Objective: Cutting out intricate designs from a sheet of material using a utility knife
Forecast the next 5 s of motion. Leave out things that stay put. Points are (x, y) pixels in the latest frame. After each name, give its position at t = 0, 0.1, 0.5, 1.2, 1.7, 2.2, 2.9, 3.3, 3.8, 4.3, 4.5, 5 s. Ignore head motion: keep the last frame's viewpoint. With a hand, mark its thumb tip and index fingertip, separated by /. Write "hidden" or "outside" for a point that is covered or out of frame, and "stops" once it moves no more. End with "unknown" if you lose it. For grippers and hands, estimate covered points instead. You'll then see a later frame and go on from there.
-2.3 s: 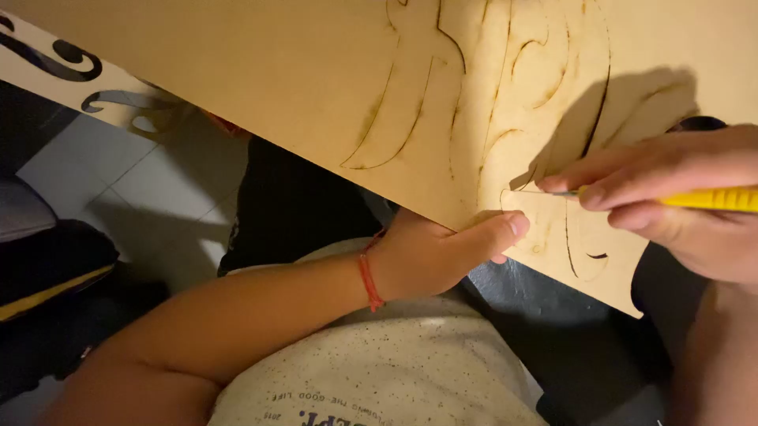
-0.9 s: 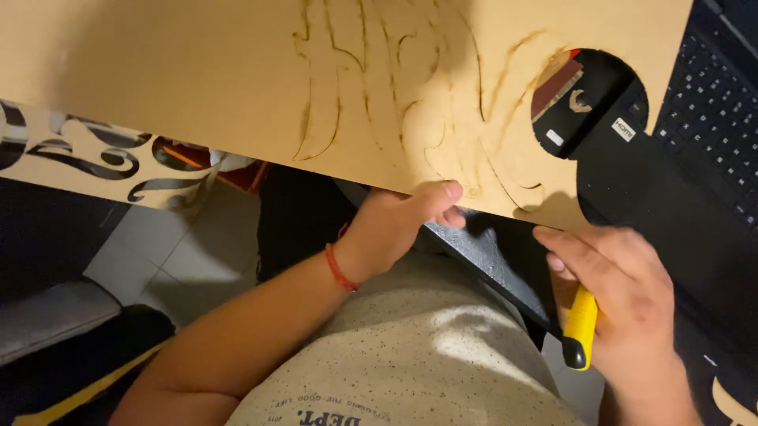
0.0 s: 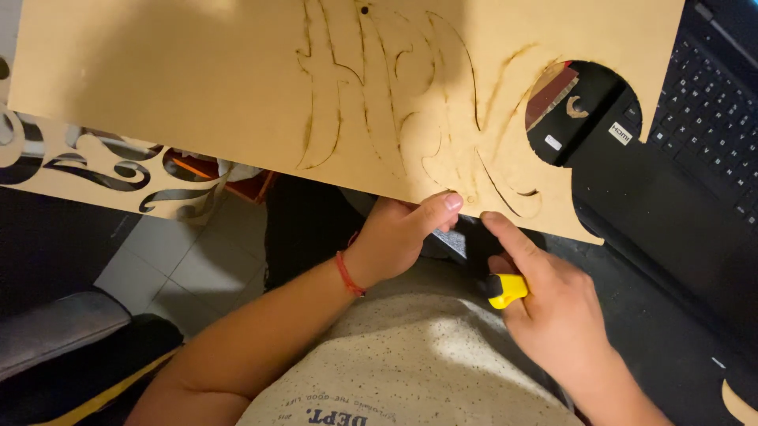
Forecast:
large engraved wooden sheet: (343, 89) (344, 87) (338, 88) (336, 89) (336, 89) (337, 85) (351, 96) (381, 116) (382, 125) (384, 126) (383, 126) (378, 129)
yellow utility knife: (507, 288) (513, 283) (621, 252) (506, 244) (509, 248) (509, 248) (578, 286) (547, 212) (517, 198) (508, 201) (514, 202) (507, 210)
left hand: (455, 197)/(438, 231) (458, 200)/(454, 224) (474, 201)/(449, 220) (443, 178)/(446, 198) (439, 188)/(443, 202) (435, 195)/(445, 198) (387, 178)/(392, 224) (387, 174)/(388, 211) (381, 173)/(391, 218) (380, 173)/(406, 199) (381, 172)/(412, 190) (378, 174)/(398, 208)
right hand: (531, 302)/(493, 217) (515, 282)/(494, 207) (579, 224)/(583, 171) (506, 210)/(492, 229) (507, 215)/(496, 233) (503, 220)/(494, 235) (535, 292)/(522, 213) (470, 192)/(487, 181) (433, 166)/(438, 163) (427, 167)/(432, 165) (432, 168)/(437, 166) (427, 176)/(432, 172)

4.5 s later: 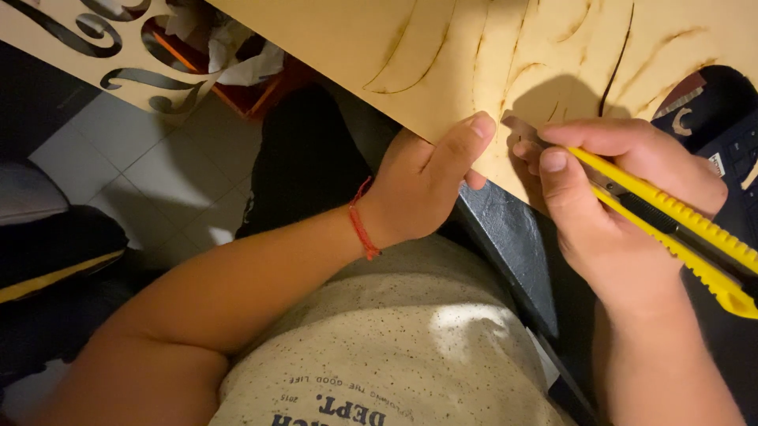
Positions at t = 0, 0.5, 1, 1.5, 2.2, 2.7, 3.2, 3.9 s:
yellow utility knife: (651, 211) (643, 219) (644, 224) (649, 227) (644, 222) (641, 231) (645, 209) (641, 226)
left hand: (482, 122)/(499, 157) (482, 124)/(475, 174) (481, 120)/(471, 166) (483, 117)/(477, 159) (479, 117)/(474, 163) (478, 116)/(471, 161) (474, 112)/(479, 144) (475, 114)/(478, 147)
right hand: (549, 137)/(551, 135) (543, 146)/(543, 141) (545, 158)/(539, 157) (547, 165)/(543, 163) (545, 154)/(544, 155) (539, 169)/(534, 170) (547, 161)/(547, 155) (542, 169)/(534, 168)

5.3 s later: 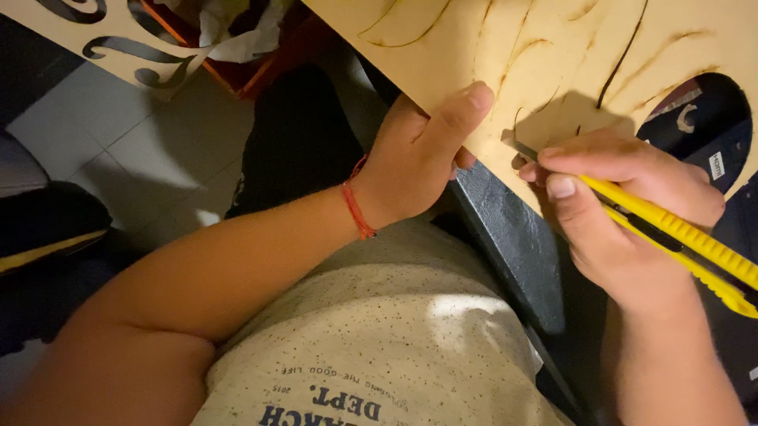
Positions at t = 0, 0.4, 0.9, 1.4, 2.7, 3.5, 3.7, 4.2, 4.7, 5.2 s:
yellow utility knife: (649, 221) (638, 224) (635, 233) (637, 218) (626, 237) (628, 243) (630, 244) (630, 251) (628, 255) (627, 260)
left hand: (481, 94)/(471, 133) (486, 91)/(467, 153) (481, 91)/(495, 125) (480, 85)/(485, 121) (481, 83)/(506, 50) (479, 87)/(503, 46) (476, 87)/(507, 71) (481, 83)/(507, 49) (477, 85)/(507, 46) (477, 87)/(502, 51)
right hand: (551, 168)/(546, 160) (541, 163)/(537, 161) (541, 174)/(533, 169) (540, 165)/(538, 160) (537, 177)/(529, 173) (533, 181)/(529, 181) (532, 182)/(531, 183) (529, 193)/(535, 189) (532, 201)/(531, 201) (531, 210)/(537, 210)

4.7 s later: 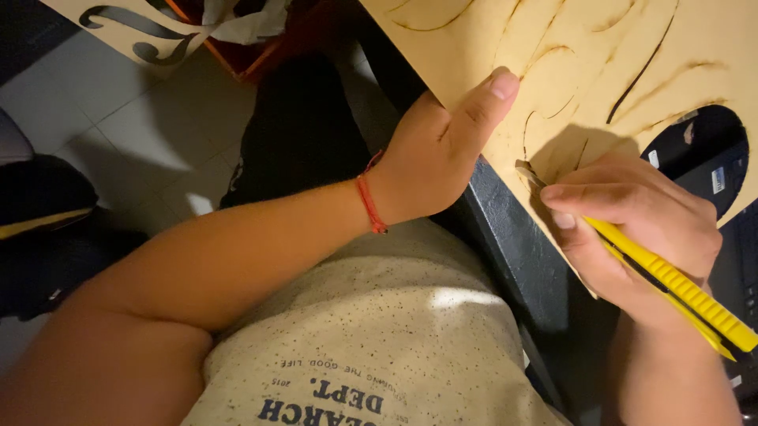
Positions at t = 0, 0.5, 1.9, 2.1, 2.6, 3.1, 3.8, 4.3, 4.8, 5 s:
large engraved wooden sheet: (557, 65) (554, 60) (581, 67) (583, 66) (578, 69) (593, 48) (562, 23) (548, 21) (535, 9) outside
yellow utility knife: (646, 263) (643, 268) (687, 303) (684, 312) outside (681, 358) (590, 280) (596, 284) stops
left hand: (507, 83)/(535, 48) (507, 86)/(530, 53) (509, 91)/(537, 69) (512, 93)/(534, 77) (521, 105)/(479, 152) (541, 167)/(467, 191) (542, 181)/(515, 199) (501, 133)/(471, 154) (468, 153)/(487, 143) (493, 128)/(461, 146)
right hand: (551, 204)/(549, 204) (548, 214)/(554, 214) (590, 253)/(584, 251) (592, 260)/(586, 254) (689, 245)/(667, 229) (655, 309)/(643, 284) (547, 242)/(582, 239) (550, 241)/(586, 241) stops

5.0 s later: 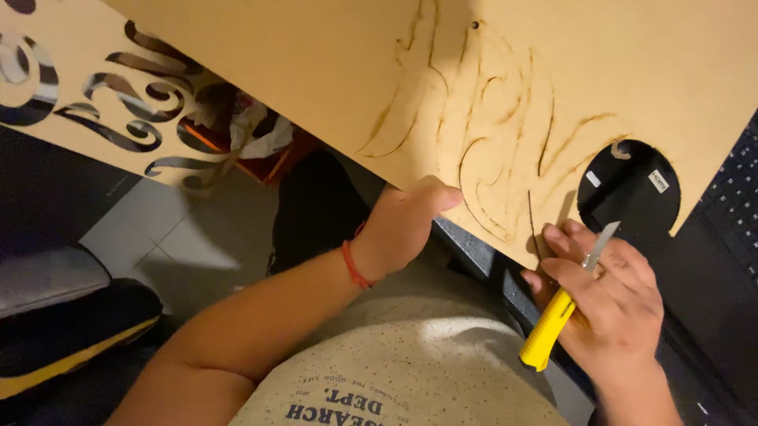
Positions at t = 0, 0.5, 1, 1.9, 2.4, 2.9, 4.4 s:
large engraved wooden sheet: (450, 101) (457, 103) (441, 104) (436, 105) (432, 106) (435, 104) (437, 112)
yellow utility knife: (564, 302) (697, 270) (620, 126) (603, 134) (600, 132) (598, 133) (599, 154)
left hand: (453, 193)/(432, 212) (467, 169)/(455, 125) (472, 166)/(482, 145) (468, 168)/(466, 142) (467, 165)/(467, 134) (466, 164)/(465, 136) (466, 165)/(468, 141)
right hand: (527, 271)/(548, 267) (660, 220)/(599, 205) (528, 133)/(532, 124) (534, 138)/(532, 133) (535, 143)/(532, 132) (541, 137)/(536, 135) (548, 155)/(543, 146)

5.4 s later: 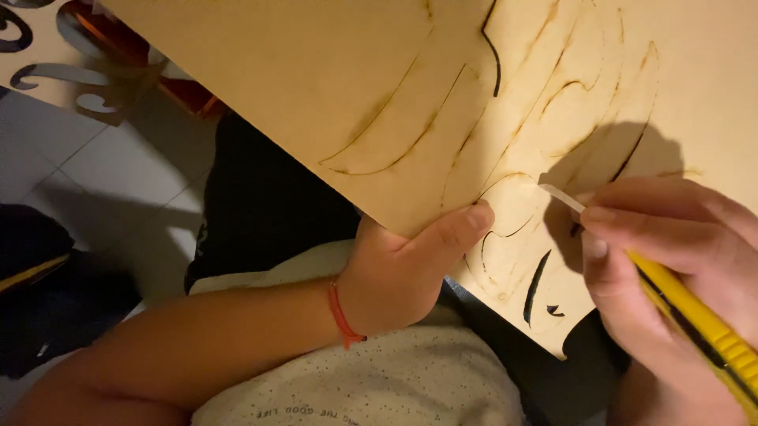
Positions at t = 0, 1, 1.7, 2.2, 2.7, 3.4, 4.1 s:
large engraved wooden sheet: (462, 112) (455, 113) (450, 110) (449, 114) (447, 116) (446, 114) (439, 112)
yellow utility knife: (675, 302) (652, 318) (665, 306) (641, 319) (615, 333) (588, 335) (577, 347)
right hand: (592, 233)/(597, 220) (584, 253)/(597, 233) (600, 237)/(606, 234) (569, 246)/(585, 236) (573, 247)/(579, 246) (567, 251)/(568, 256) (550, 261)/(556, 271)

